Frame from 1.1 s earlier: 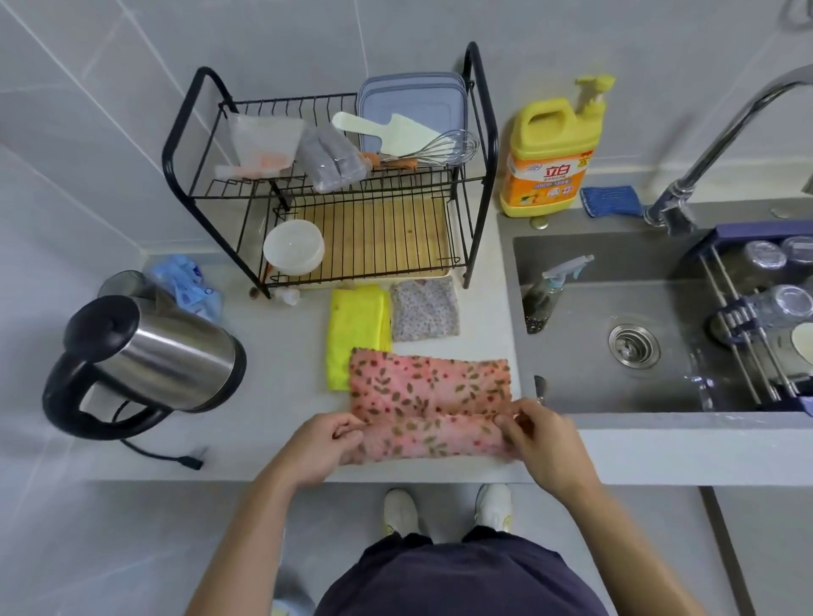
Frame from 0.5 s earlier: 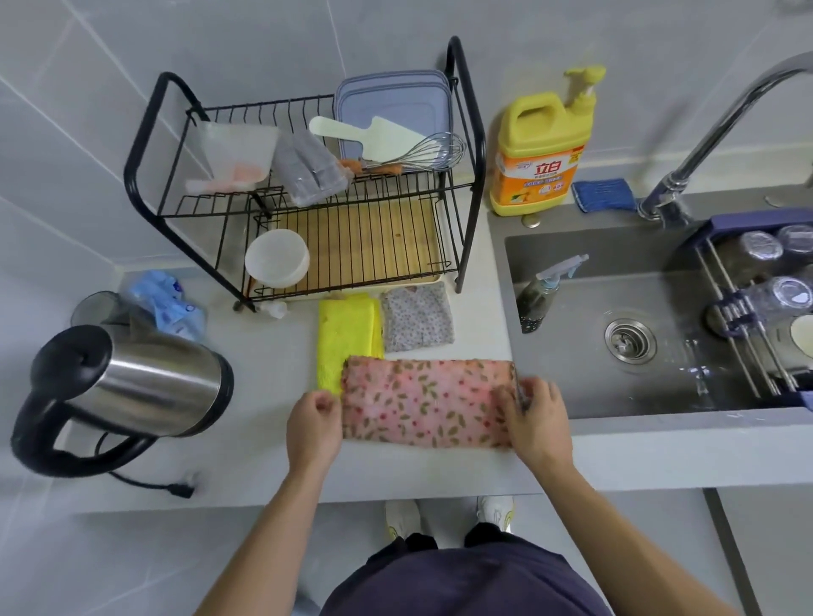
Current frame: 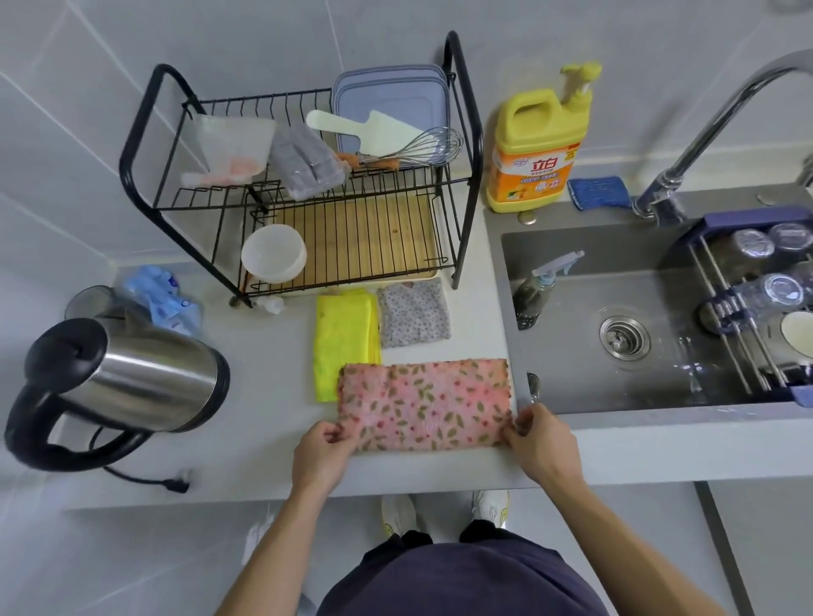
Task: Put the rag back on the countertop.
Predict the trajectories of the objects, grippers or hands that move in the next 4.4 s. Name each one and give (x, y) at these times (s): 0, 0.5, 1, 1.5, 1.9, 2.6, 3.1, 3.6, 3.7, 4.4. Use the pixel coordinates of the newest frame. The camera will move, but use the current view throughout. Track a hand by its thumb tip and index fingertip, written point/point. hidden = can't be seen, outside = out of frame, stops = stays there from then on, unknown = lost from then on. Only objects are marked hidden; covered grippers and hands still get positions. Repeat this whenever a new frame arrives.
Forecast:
pink floral rag: (426, 405) (418, 417) (374, 410) (374, 423) (376, 422) (422, 421) (425, 405) (422, 395) (422, 396) (417, 377)
left hand: (357, 437)/(348, 436) (347, 435)/(330, 427) (346, 421)/(376, 416) (330, 460)/(326, 430) (346, 453)/(335, 430) (398, 429)/(400, 416) (390, 374)/(385, 376) (387, 396)/(380, 382) (390, 398)/(382, 382) (413, 427)/(408, 389)
right hand: (507, 426)/(521, 430) (489, 441)/(504, 433) (357, 446)/(366, 416) (412, 456)/(411, 453) (400, 446)/(416, 438) (466, 432)/(453, 412) (467, 379)/(463, 384) (446, 372)/(449, 345) (446, 371)/(448, 351) (440, 393)/(440, 369)

